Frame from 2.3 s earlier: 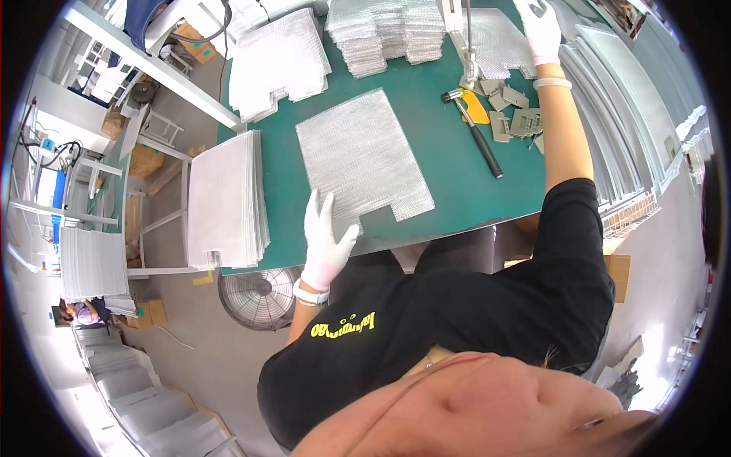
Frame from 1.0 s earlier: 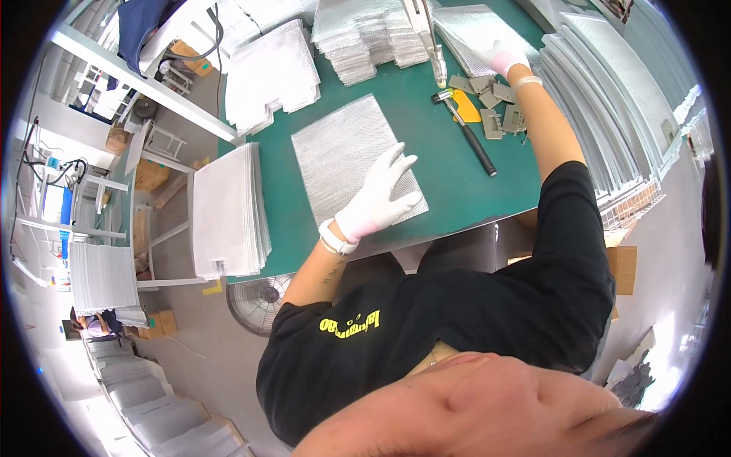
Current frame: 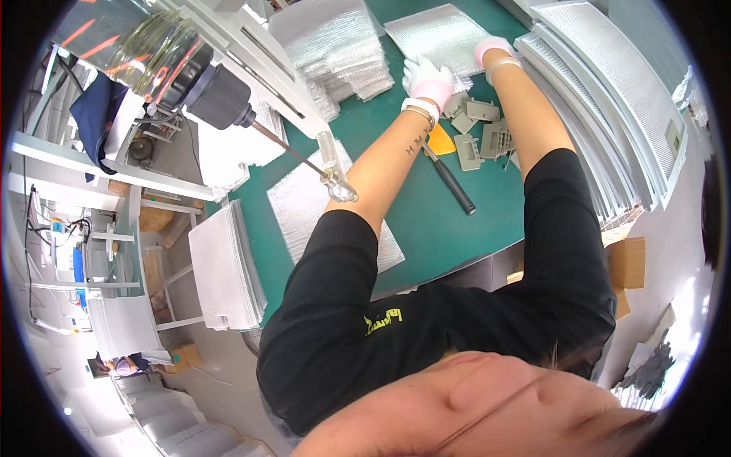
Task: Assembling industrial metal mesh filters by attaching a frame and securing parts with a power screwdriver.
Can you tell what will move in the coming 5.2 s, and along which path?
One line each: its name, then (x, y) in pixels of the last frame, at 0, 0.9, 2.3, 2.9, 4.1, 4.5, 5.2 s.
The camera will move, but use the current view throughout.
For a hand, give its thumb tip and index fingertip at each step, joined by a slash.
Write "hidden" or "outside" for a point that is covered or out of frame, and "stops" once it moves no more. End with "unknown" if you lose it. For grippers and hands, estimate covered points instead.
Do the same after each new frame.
notched metal mesh sheet: (440, 38) (492, 114) (331, 221) (335, 218) (352, 247) (355, 250) (352, 253)
left hand: (439, 69)/(414, 57) (432, 171)/(398, 124) (328, 267)/(308, 251) (325, 265)/(311, 242) (356, 305)/(369, 301) (361, 307)/(372, 303) (375, 306)/(386, 306)
right hand: (482, 58)/(484, 54) (565, 188)/(568, 153) (387, 232)/(385, 204) (440, 172)/(423, 153) (389, 299)/(392, 306) (389, 302)/(398, 313) (397, 289)/(395, 293)

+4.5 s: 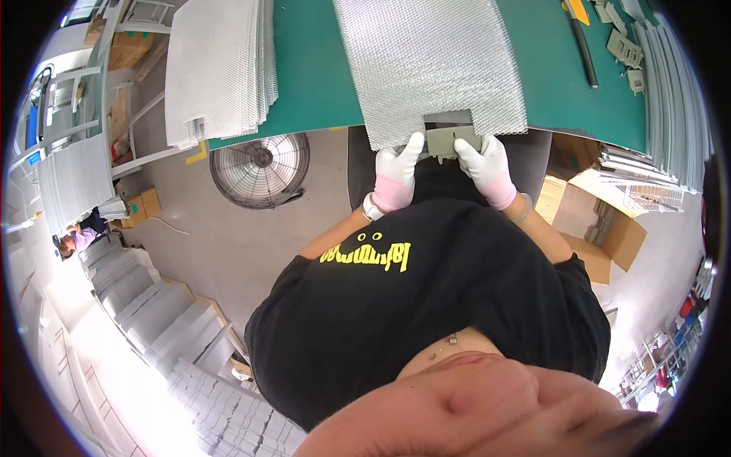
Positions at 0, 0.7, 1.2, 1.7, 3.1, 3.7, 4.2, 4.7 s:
notched metal mesh sheet: (432, 59) (426, 62) (424, 61) (442, 64) (448, 17) (448, 17) (448, 17) (439, 9)
gray plastic latch: (450, 142) (446, 145) (445, 139) (477, 149) (446, 77) stops
aluminum frame strip: hidden hidden hidden hidden hidden (535, 153) (561, 229) (504, 138)
left hand: (417, 135)/(427, 136) (436, 139)/(445, 146) (433, 145)/(446, 141) (474, 108)/(487, 66) (480, 195)/(492, 184) (546, 156)/(558, 150) (299, 140)/(322, 127) (391, 24)/outside
right hand: (455, 140)/(459, 159) (475, 127)/(464, 132) (472, 131)/(462, 131) (494, 135)/(472, 133) (606, 178)/(600, 179) (514, 198)/(488, 189) (689, 229)/(683, 223) (503, 1)/outside

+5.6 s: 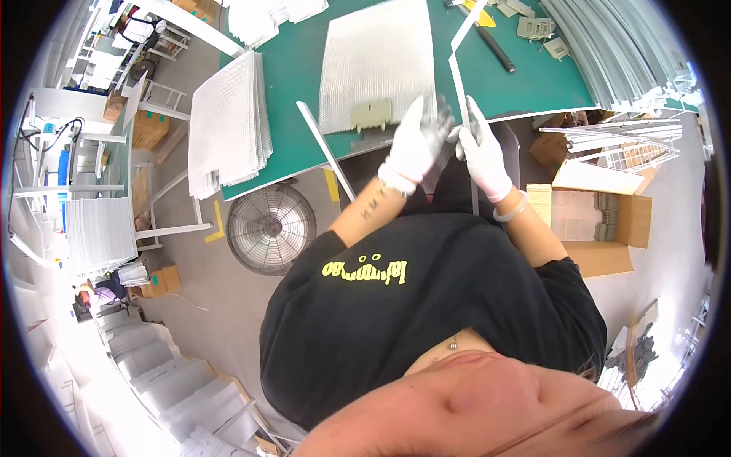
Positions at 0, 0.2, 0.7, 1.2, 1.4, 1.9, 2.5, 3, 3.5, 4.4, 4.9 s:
notched metal mesh sheet: (378, 63) (379, 47) (382, 42) (383, 43) (383, 42) (370, 51) (367, 58) (362, 32) outside outside outside
gray plastic latch: (371, 114) (382, 85) (387, 80) (386, 80) (387, 82) (382, 89) (387, 92) (401, 110) (308, 35) (337, 15) (354, 43)
aluminum frame strip: (465, 126) (463, 119) (468, 121) (471, 122) (468, 124) (473, 130) (480, 139) (504, 159) (373, 143) (371, 101) (374, 101)
left hand: (423, 106)/(440, 101) (426, 69)/(438, 65) (441, 70)/(447, 64) (453, 83)/(453, 69) (457, 81)/(455, 67) (437, 72)/(447, 66) (320, 106)/(332, 97) (318, 140)/(295, 113) (226, 93)/(205, 78) (237, 38)/(231, 37) (288, 64)/(282, 63)
right hand: (459, 128)/(466, 99) (464, 110)/(456, 89) (467, 116)/(462, 95) (470, 119)/(462, 97) (463, 125)/(466, 101) (454, 88)/(448, 74) (439, 72)/(445, 76) (486, 82)/(478, 77) outside outside (434, 13)/(433, 9)

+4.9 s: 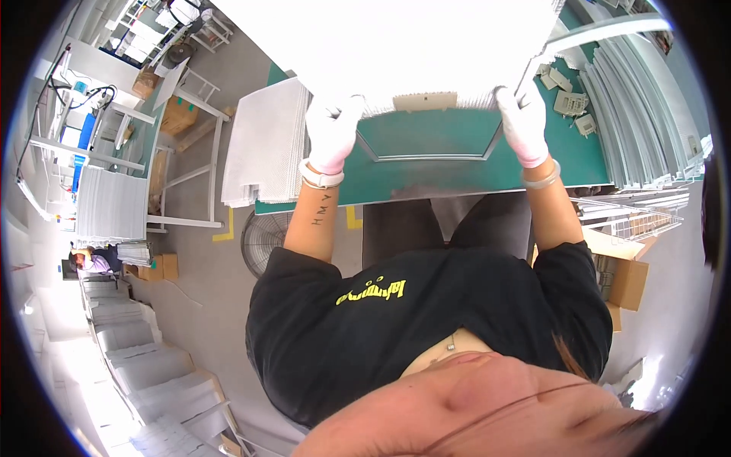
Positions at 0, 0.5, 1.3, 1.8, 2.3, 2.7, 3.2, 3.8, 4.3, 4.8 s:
notched metal mesh sheet: (417, 34) (428, 77) (450, 186) (448, 193) (439, 122) (431, 101) (422, 99) (421, 99) (417, 98) (424, 101)
gray plastic latch: (425, 102) (428, 141) (430, 135) (430, 138) (430, 137) (429, 137) (432, 144) (423, 139) stops
aluminum frame strip: (428, 158) (429, 154) (429, 132) (429, 134) (577, 89) (437, 137) (438, 145) (426, 141) (414, 143) (422, 145)
yellow plastic scraper: (525, 85) (525, 85) (525, 85) (525, 85) (525, 85) (523, 90) (522, 93) (497, 153) (455, 151) (549, 132)
left hand: (358, 102)/(352, 99) (350, 92)/(339, 85) (328, 241)/(361, 217) (339, 193)/(388, 187) (357, 143)/(353, 136) (340, 111)/(338, 93) (326, 105)/(323, 84) (332, 88)/(315, 73) (352, 91)/(338, 68) (351, 89)/(345, 77)
right hand: (496, 88)/(496, 83) (505, 74)/(511, 77) (555, 177)/(555, 195) (552, 200)/(563, 201) (543, 103)/(525, 105) (505, 144)/(504, 123) (513, 76)/(523, 72) (510, 155)/(505, 144) (475, 151)/(468, 149) (555, 127)/(558, 121)

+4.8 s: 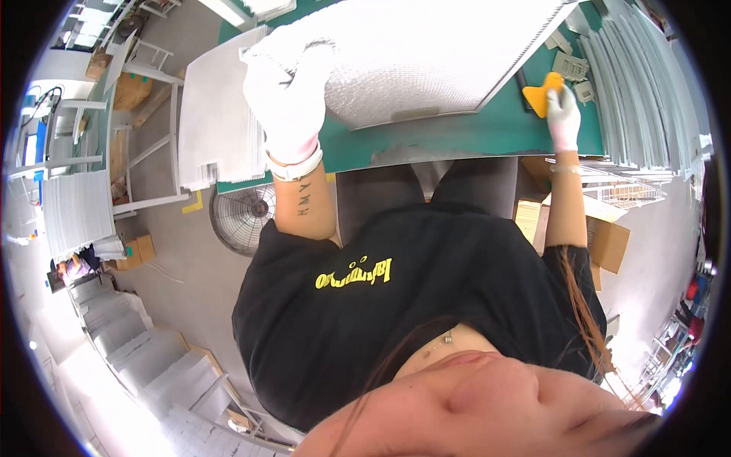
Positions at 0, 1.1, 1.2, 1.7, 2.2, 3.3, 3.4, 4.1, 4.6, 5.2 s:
notched metal mesh sheet: (417, 63) (424, 69) (420, 72) (406, 83) (393, 69) (346, 40) (344, 40) (345, 32) (339, 33) (346, 39)
gray plastic latch: (415, 113) (421, 124) (422, 127) (408, 137) (400, 135) (278, 52) (277, 52) (281, 40) (277, 45) (274, 50)
aluminum frame strip: (413, 119) (422, 130) (421, 132) (408, 141) (400, 141) (348, 10) (346, 7) outside (349, 1) (351, 7)
black-handled mallet: (522, 82) (522, 82) (522, 82) (522, 82) (522, 82) (547, 61) (551, 61) (560, 93) (543, 82) (651, 78)
left hand: (319, 50)/(310, 35) (322, 70)/(319, 65) (320, 60)/(319, 52) (319, 53)/(237, 44) (290, 41)/(255, 24) (485, 54)/(503, 14) (490, 50)/(498, 6) (467, 29)/outside (474, 37)/(471, 6) (486, 33)/(476, 1)
right hand: (549, 90)/(551, 82) (543, 34)/outside (528, 42)/(492, 11) (473, 37)/outside (447, 18)/outside (546, 71)/(546, 44) (553, 80)/(554, 51) (527, 127)/(553, 98) (518, 123)/(536, 90) (630, 117)/(633, 71)

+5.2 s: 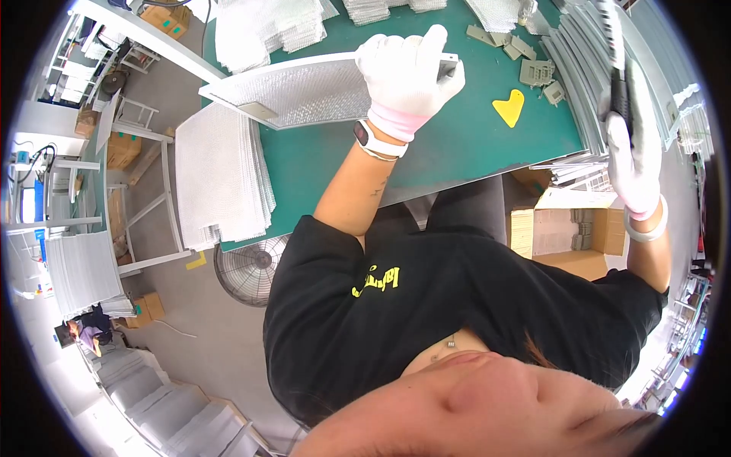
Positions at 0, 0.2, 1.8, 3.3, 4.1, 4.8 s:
notched metal mesh sheet: (323, 91) (325, 88) (338, 70) (361, 166) (490, 230) (498, 237)
gray plastic latch: (257, 111) (258, 107) (276, 76) (306, 131) hidden hidden
aluminum frame strip: (323, 58) (325, 54) (333, 38) (402, 126) (497, 211) (507, 226)
black-handled mallet: (618, 74) (533, 70) (498, 119) (498, 119) (498, 119) hidden
power screwdriver with screw feeder: hidden hidden outside (512, 23) (537, 106) (508, 107)
left hand: (454, 63)/(440, 33) (458, 61)/(444, 30) (477, 68)/(470, 63) (375, 254)/(381, 242) (468, 213)/(464, 197) (481, 224)/(486, 200)
right hand: (603, 118)/(600, 70) (565, 130)/(548, 84) unknown

